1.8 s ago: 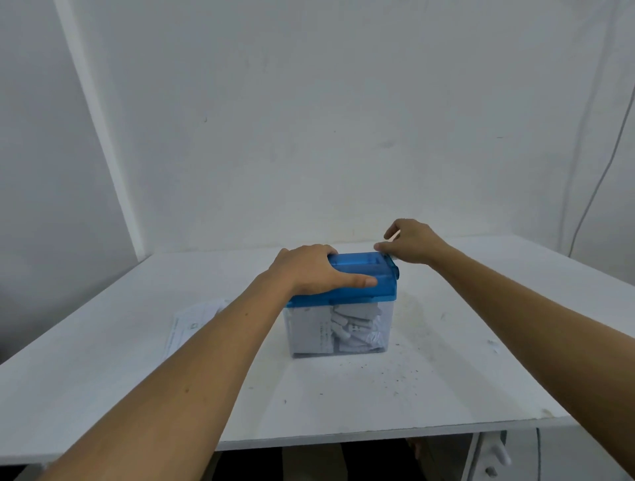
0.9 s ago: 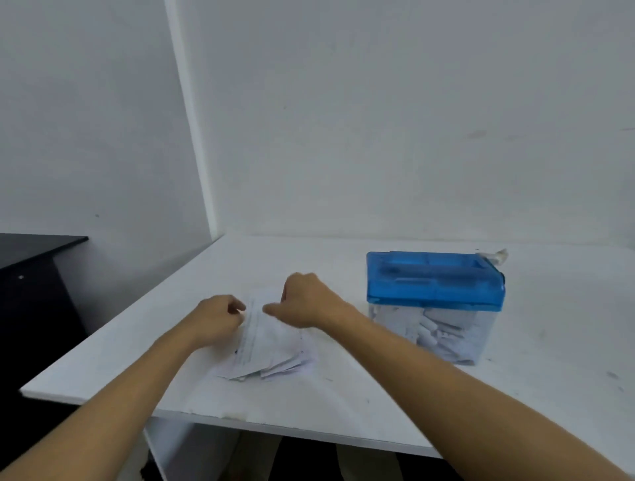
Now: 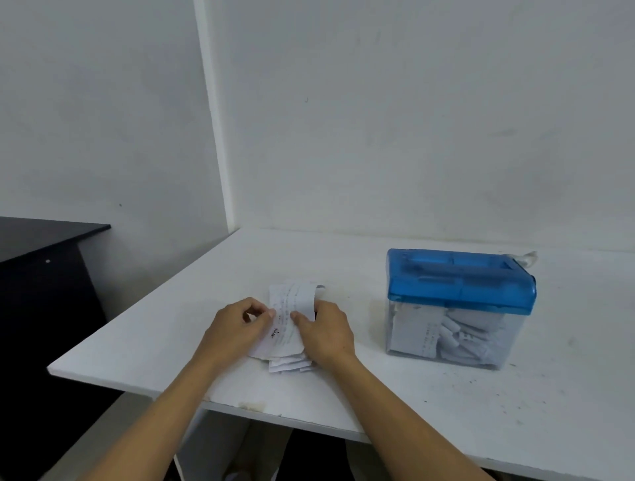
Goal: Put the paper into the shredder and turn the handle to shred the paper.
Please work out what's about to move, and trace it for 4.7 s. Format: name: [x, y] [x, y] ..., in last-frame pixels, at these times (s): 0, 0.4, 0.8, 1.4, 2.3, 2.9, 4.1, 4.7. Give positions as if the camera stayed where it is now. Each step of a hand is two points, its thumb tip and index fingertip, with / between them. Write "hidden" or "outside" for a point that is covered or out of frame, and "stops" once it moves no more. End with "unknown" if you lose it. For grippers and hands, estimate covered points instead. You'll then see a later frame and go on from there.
shredder crank handle: [523, 261] [523, 261] [523, 261] [523, 261] [523, 261] [523, 261] [513, 325] [525, 237]
paper strip with printed text: [288, 319] [306, 318] [314, 302] [371, 193] [517, 213] [517, 222] [514, 237] [514, 237]
left hand: [272, 309]/[270, 316] [275, 313]/[267, 328] [278, 323]/[256, 334] [316, 211]/[333, 218] [433, 213]/[430, 206] [425, 251]/[424, 229] [474, 279]/[431, 249] [469, 275]/[429, 238]
right hand: [291, 309]/[296, 310] [302, 300]/[310, 294] [316, 296]/[317, 289] [341, 216]/[325, 222] [435, 245]/[436, 222] [434, 248]/[437, 232] [520, 342]/[518, 329] [520, 238]/[537, 221]

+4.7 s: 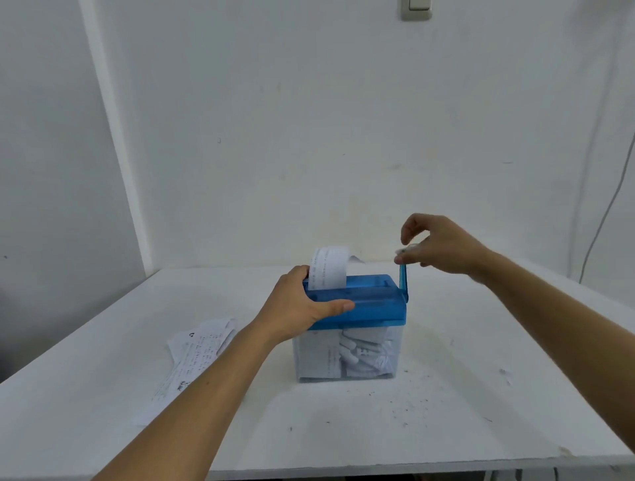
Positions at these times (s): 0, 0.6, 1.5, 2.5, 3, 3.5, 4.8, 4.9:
shredder crank handle: [405, 258] [415, 338] [399, 279] [405, 262] [409, 332] [418, 266] [424, 299] [421, 273]
right hand: [392, 261]/[403, 246] [409, 321]/[404, 339] [391, 263]/[397, 273] [398, 251]/[400, 258] [399, 314]/[397, 332] [408, 271]/[408, 279] [418, 314]/[430, 331] [417, 277]/[424, 294]

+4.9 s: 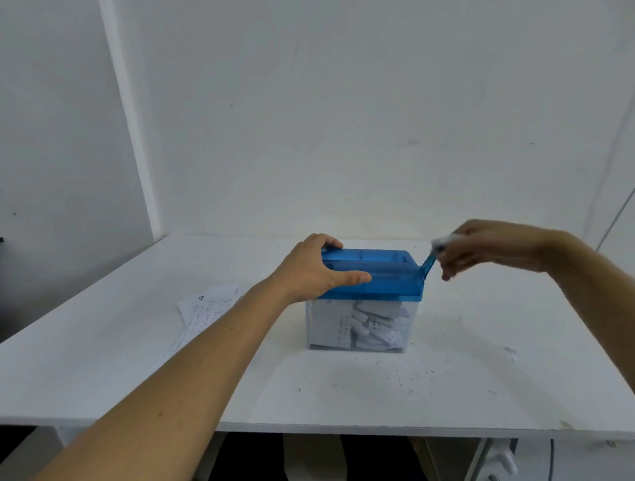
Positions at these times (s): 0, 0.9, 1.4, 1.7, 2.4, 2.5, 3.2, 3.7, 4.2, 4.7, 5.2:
shredder crank handle: [438, 248] [419, 248] stops
paper strip with handwriting and black drawing: [208, 312] [208, 312] [208, 312] [192, 314] [199, 305] [199, 312] [184, 288] [281, 193] [419, 185] [421, 218] [418, 234]
left hand: [367, 273]/[342, 245] [287, 239]/[286, 225] [197, 328]/[173, 336] [195, 333]/[191, 325] [202, 312]/[201, 318] [203, 315]/[201, 323] [183, 263]/[192, 272] [269, 193]/[280, 197] [390, 183]/[401, 198] [385, 227]/[385, 223] [371, 257]/[364, 258]
right hand: [434, 251]/[440, 269] [308, 235]/[300, 228] [210, 306]/[234, 302] [202, 326]/[237, 316] [219, 308]/[228, 300] [222, 306]/[228, 302] [213, 272]/[204, 267] [289, 180]/[280, 168] [397, 170]/[394, 165] [392, 244]/[395, 250] [416, 249]/[404, 230]

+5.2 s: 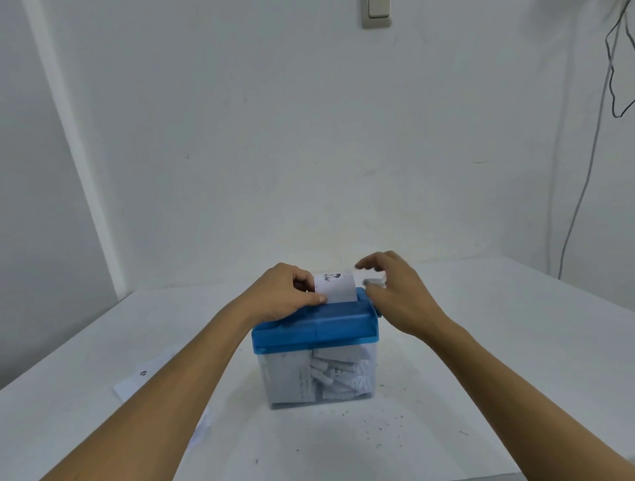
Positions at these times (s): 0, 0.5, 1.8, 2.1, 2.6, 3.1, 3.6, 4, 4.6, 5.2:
shredder crank handle: [374, 286] [379, 317] [390, 323] [388, 297] [391, 318] [399, 341] [381, 291] [388, 319] [386, 313] [385, 302]
paper strip with handwriting and black drawing: [335, 286] [336, 289] [324, 306] stops
left hand: [324, 298]/[318, 301] [328, 294]/[317, 303] [357, 325]/[335, 292] [357, 325]/[335, 290] [362, 322]/[334, 290] [366, 323]/[339, 282] [363, 323]/[338, 282] [363, 319]/[339, 281] [364, 324]/[342, 286] [364, 321]/[338, 290]
right hand: [369, 285]/[356, 266] [374, 348]/[363, 317] [389, 353]/[413, 348] [360, 282]/[396, 296] [380, 315]/[379, 337] [380, 331]/[400, 353] [360, 265]/[377, 276] [385, 330]/[385, 346] [371, 313]/[405, 339] [366, 285]/[381, 302]

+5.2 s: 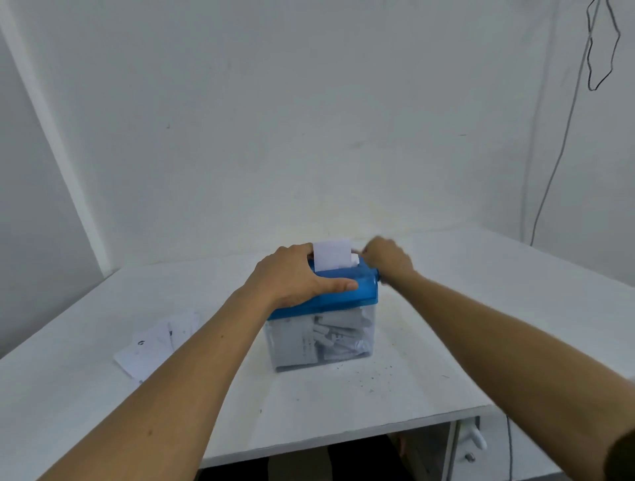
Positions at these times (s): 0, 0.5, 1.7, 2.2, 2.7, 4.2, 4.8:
shredder crank handle: [375, 268] [387, 308] [377, 280] [393, 284] [383, 231] [385, 306] [385, 306]
left hand: [357, 282]/[331, 256] [357, 276]/[327, 259] [356, 277]/[327, 257] [356, 275]/[326, 257] [356, 277]/[329, 254] [149, 320]/[156, 310] [134, 367]/[135, 347]
right hand: [356, 252]/[371, 268] [385, 294]/[383, 308] [376, 287]/[374, 299] [386, 268]/[392, 296] [366, 227]/[377, 239] [155, 327]/[164, 321] [157, 373]/[185, 358]

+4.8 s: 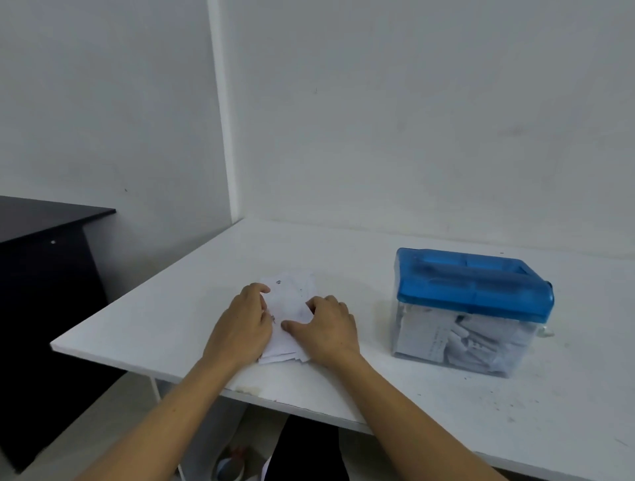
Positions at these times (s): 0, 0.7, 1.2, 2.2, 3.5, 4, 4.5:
plain white paper strip: [286, 312] [337, 296] [319, 326] [329, 268] [540, 236] [550, 243] [547, 248]
left hand: [265, 307]/[266, 290] [307, 338]/[293, 308] [282, 304]/[288, 310] [302, 232]/[322, 251] [489, 251]/[484, 241] [491, 259]/[487, 238] [487, 262]/[475, 261]
right hand: [284, 319]/[304, 313] [337, 303]/[352, 261] [320, 303]/[310, 304] [327, 242]/[324, 254] [503, 247]/[507, 237] [512, 260]/[511, 253] [537, 358]/[511, 302]

